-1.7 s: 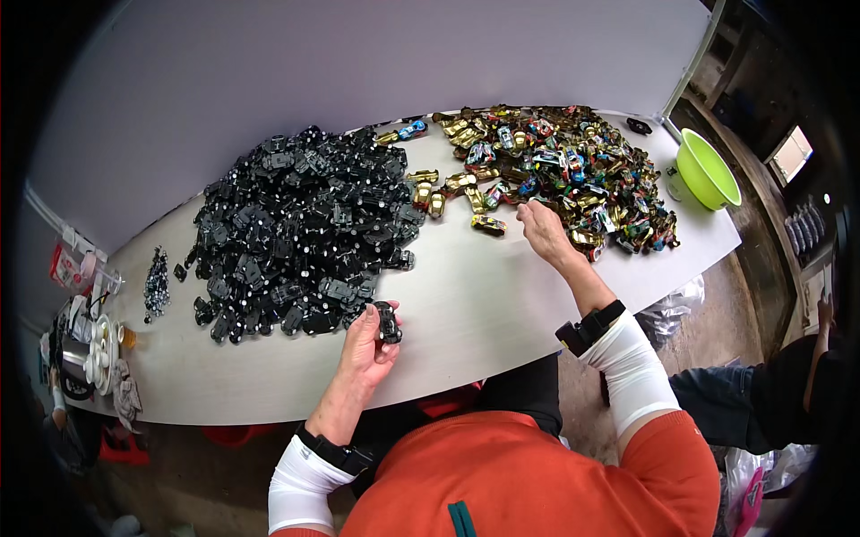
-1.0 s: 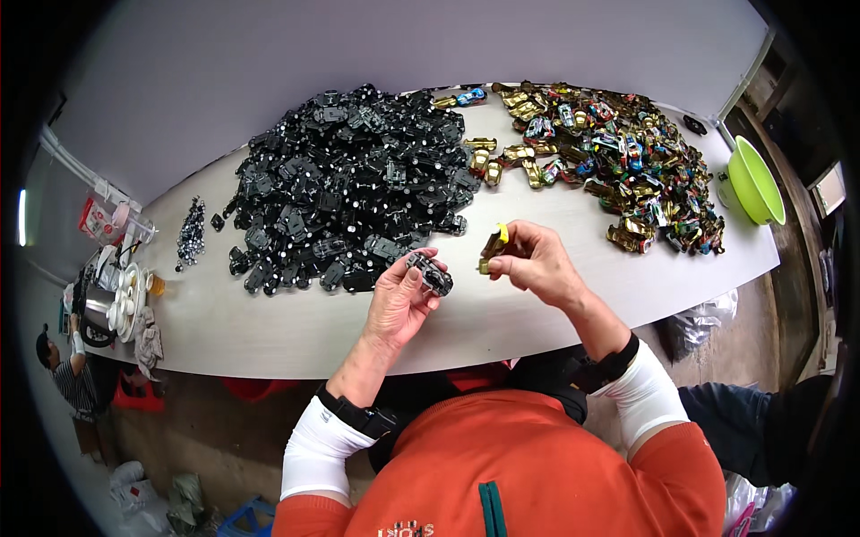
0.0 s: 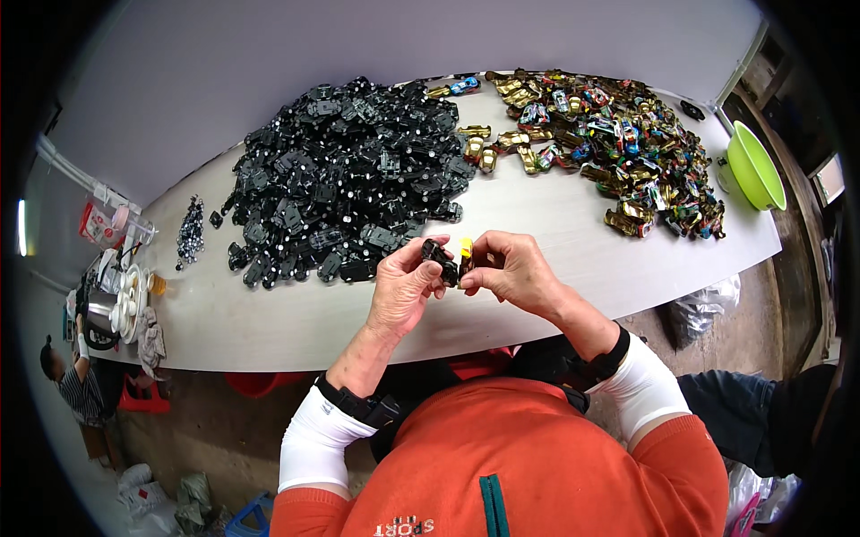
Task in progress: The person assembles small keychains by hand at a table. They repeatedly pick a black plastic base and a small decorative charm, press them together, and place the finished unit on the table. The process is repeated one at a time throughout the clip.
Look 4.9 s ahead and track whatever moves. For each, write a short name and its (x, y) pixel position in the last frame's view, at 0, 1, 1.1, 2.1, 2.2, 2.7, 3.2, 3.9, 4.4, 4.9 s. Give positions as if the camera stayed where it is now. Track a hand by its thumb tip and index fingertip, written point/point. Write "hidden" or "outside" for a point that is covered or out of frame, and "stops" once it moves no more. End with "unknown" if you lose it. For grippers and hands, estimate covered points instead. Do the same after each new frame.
black toy car chassis: (441, 263) (449, 267) (449, 267) (437, 264) (442, 266) (447, 275) (446, 270) (443, 273) (459, 290) (465, 286)
gold and yellow toy car shell: (466, 262) (451, 258) (450, 259) (443, 265) (447, 268) (451, 277) (448, 272) (440, 265) (464, 285) (470, 283)
small black screwdriver: hidden hidden hidden hidden (502, 283) (497, 295) (497, 290) (504, 290) stops
left hand: (437, 263)/(443, 238) (454, 271)/(458, 255) (456, 271)/(460, 256) (428, 255)/(439, 257) (432, 258)/(443, 260) (446, 268)/(449, 266) (450, 261)/(447, 265) (451, 265)/(456, 262) (467, 290)/(473, 290) (473, 284)/(477, 289)
right hand: (464, 279)/(473, 266) (467, 283)/(448, 241) (468, 282)/(449, 242) (493, 254)/(487, 243) (486, 262)/(473, 258) (476, 277)/(471, 278) (477, 273)/(470, 274) (485, 275)/(477, 280) (479, 289)/(476, 293) (484, 283)/(481, 288)

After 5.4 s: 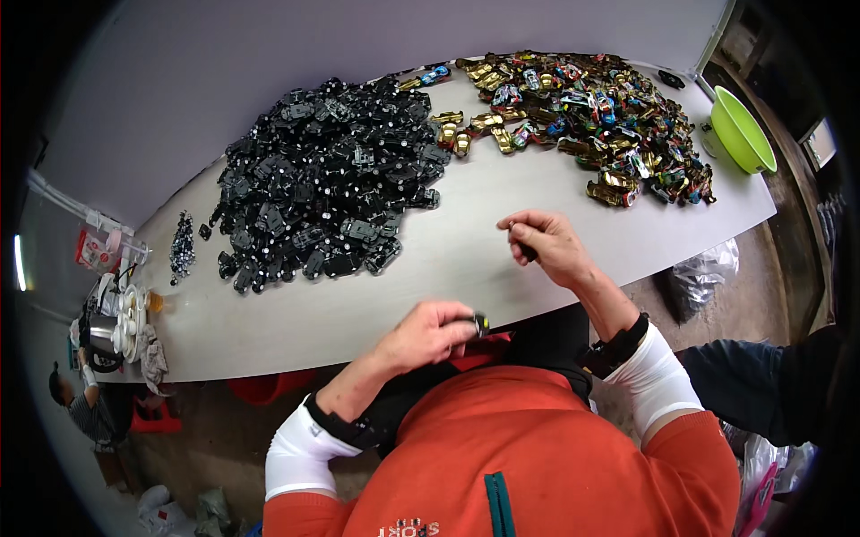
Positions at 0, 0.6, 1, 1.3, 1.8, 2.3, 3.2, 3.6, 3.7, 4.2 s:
black toy car chassis: hidden hidden hidden hidden hidden (390, 233) (424, 238) (429, 253) stops
gold, blue and white toy car shell: hidden hidden (516, 151) (506, 174) (482, 173) (495, 182) (521, 185) (516, 194) stops
gold and silver-blue toy car shell: hidden hidden hidden hidden (499, 194) (499, 194) (499, 194) (499, 194) (499, 194) (538, 201)
left hand: (469, 336)/(475, 338) (444, 380)/(445, 365) (409, 351)/(411, 334) (349, 253)/(349, 232) (359, 231)/(361, 222) (382, 219)/(386, 220) (420, 237)/(419, 226) (418, 251)/(428, 230) (415, 253)/(426, 230) (420, 258)/(423, 234)
right hand: (515, 227)/(504, 230) (536, 186)/(537, 181) (513, 173)/(512, 167) (519, 183)/(521, 183) (496, 177)/(500, 179) (503, 164)/(506, 164) (468, 230)/(464, 216) (535, 191)/(507, 186) (525, 185)/(512, 168) (505, 179)/(526, 159)

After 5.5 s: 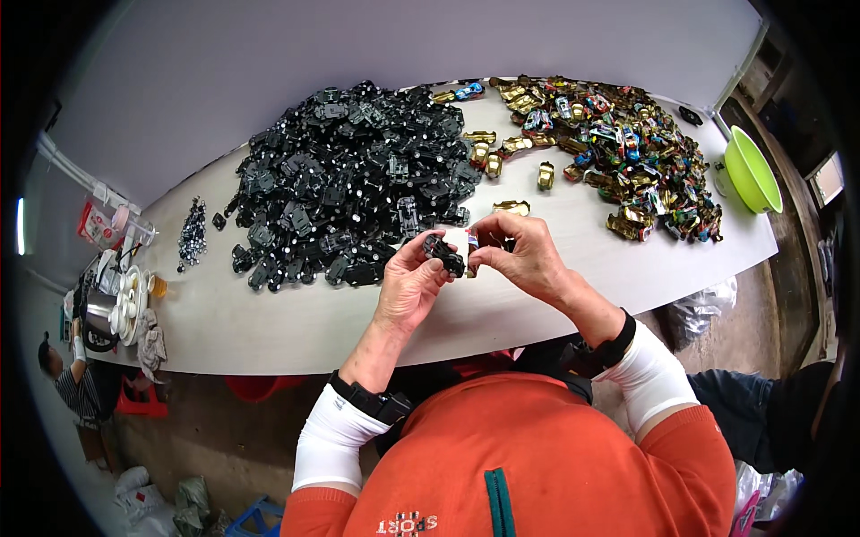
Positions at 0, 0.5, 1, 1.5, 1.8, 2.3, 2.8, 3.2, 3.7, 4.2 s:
black toy car chassis: (445, 255) (448, 263) (454, 266) (456, 272) (449, 271) (446, 268) (453, 274) (453, 271) (450, 271) (445, 269)
gold, blue and white toy car shell: (470, 254) (459, 263) (459, 263) (453, 262) (451, 265) (453, 266) (459, 275) (459, 272) (456, 271) (444, 263)
small black screwdriver: hidden hidden hidden hidden (492, 273) (500, 278) (499, 293) hidden hidden hidden
left hand: (440, 259)/(439, 232) (453, 274)/(453, 246) (463, 277)/(461, 254) (442, 257)/(438, 248) (452, 268)/(446, 250) (434, 259)/(441, 261) (450, 265)/(451, 268) (455, 264)/(453, 266) (451, 262)/(449, 264) (451, 266)/(452, 259)
right hand: (472, 258)/(474, 238) (465, 271)/(463, 241) (469, 281)/(461, 256) (463, 275)/(465, 251) (466, 281)/(464, 264) (488, 255)/(476, 265) (483, 276)/(475, 277) (482, 270)/(481, 273) (476, 270)/(474, 271) (483, 272)/(475, 272)

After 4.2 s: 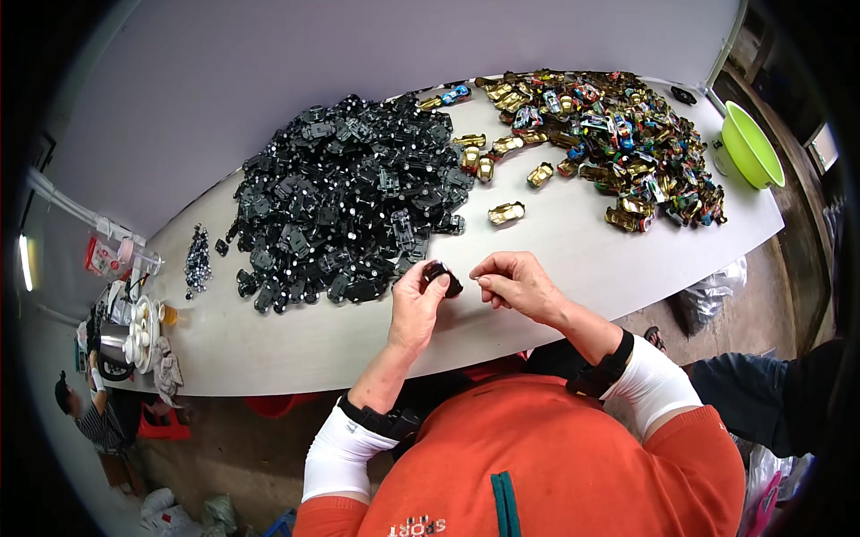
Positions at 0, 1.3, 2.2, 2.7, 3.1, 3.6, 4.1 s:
black toy car chassis: (443, 279) (461, 302) hidden hidden hidden hidden hidden
gold, blue and white toy car shell: (441, 275) (464, 299) hidden hidden hidden hidden hidden
gold and silver-blue toy car shell: (507, 213) (507, 213) (507, 213) (498, 214) (503, 230) stops
black toy car chassis: hidden hidden hidden hidden (409, 266) (414, 268) (432, 264)
left hand: (449, 277)/(450, 269) (465, 300)/(472, 306) (462, 388)/(459, 377) (401, 307)/(393, 298) (407, 270)/(398, 262) (410, 276)/(408, 266) (432, 277)/(430, 253)
right hand: (481, 279)/(474, 280) (478, 297)/(478, 302) (538, 235)/(541, 226) (510, 217)/(508, 212) (513, 230)/(504, 216) (431, 252)/(431, 256) (441, 239)/(444, 249)

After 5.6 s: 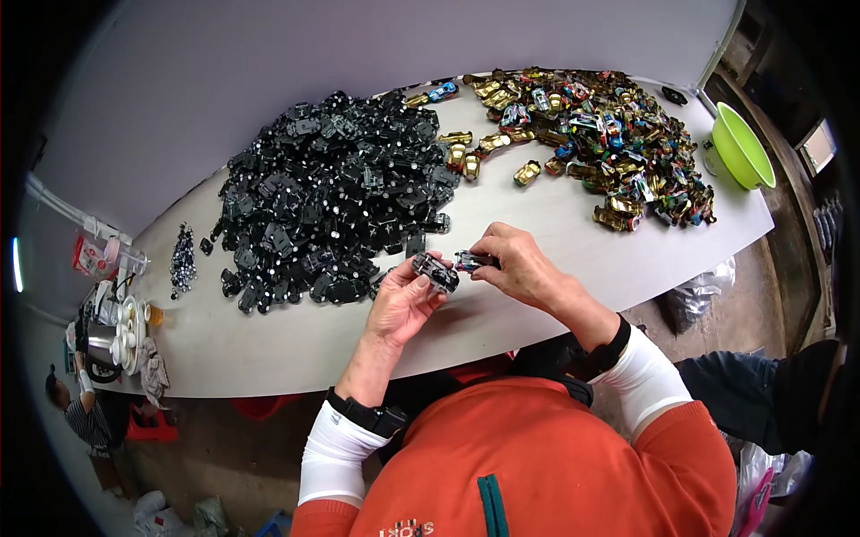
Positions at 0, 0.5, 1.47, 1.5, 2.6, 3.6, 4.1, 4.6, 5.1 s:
gold and silver-blue toy car shell: (476, 260) (493, 262) (463, 267) (463, 267) (454, 275) (459, 274) (463, 300) (437, 274) (441, 276)
black toy car chassis: (435, 273) (442, 276) (435, 270) (435, 271) (448, 276) (456, 277) (456, 303) (431, 275) (433, 276)
left hand: (427, 274)/(434, 253) (432, 278)/(442, 260) (428, 275)/(433, 252) (429, 276)/(434, 253) (456, 290)/(455, 263) (457, 287)/(453, 272) (455, 289)/(445, 277) (430, 268)/(435, 261) (434, 271)/(434, 265)
right hand: (480, 275)/(474, 257) (505, 256)/(486, 254) (468, 276)/(467, 260) (468, 276)/(468, 260) (465, 291)/(449, 253) (468, 292)/(459, 253) (469, 299)/(462, 273) (486, 271)/(498, 263) (488, 270)/(476, 281)

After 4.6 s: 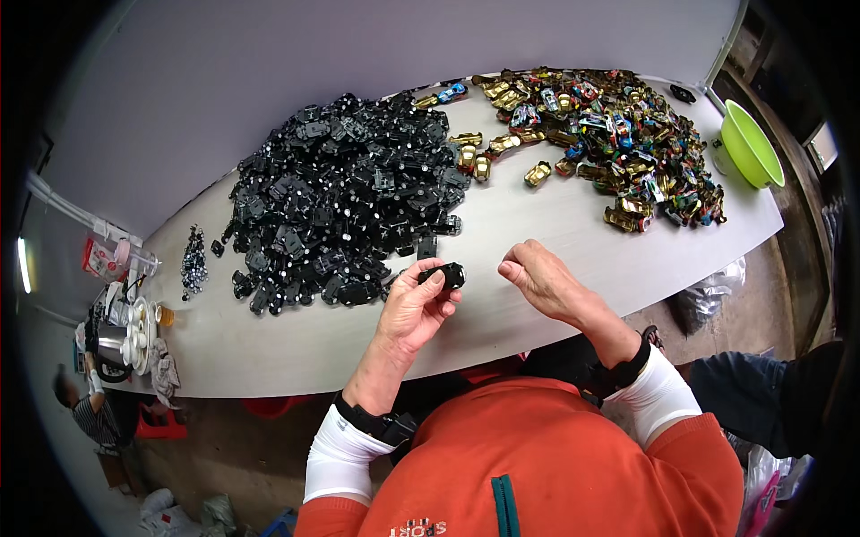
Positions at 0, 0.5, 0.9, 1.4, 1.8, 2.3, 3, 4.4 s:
gold and silver-blue toy car shell: (447, 277) (451, 279) (455, 285) (456, 285) (452, 283) (449, 278) (454, 273) (469, 302)
black toy car chassis: (442, 277) (444, 278) (450, 284) (452, 284) (449, 282) (445, 276) (452, 274) (465, 304)
left hand: (441, 270)/(446, 263) (445, 273)/(445, 267) (454, 279)/(450, 272) (456, 279)/(454, 271) (457, 279)/(452, 269) (454, 272)/(449, 265) (448, 271)/(451, 266) (464, 297)/(471, 299)
right hand: (496, 273)/(509, 265) (498, 272)/(487, 283) (490, 283)/(481, 289) (486, 288)/(484, 291) (481, 287)/(483, 292) (480, 282)/(481, 290) (475, 294)/(467, 295) (480, 297)/(480, 304)

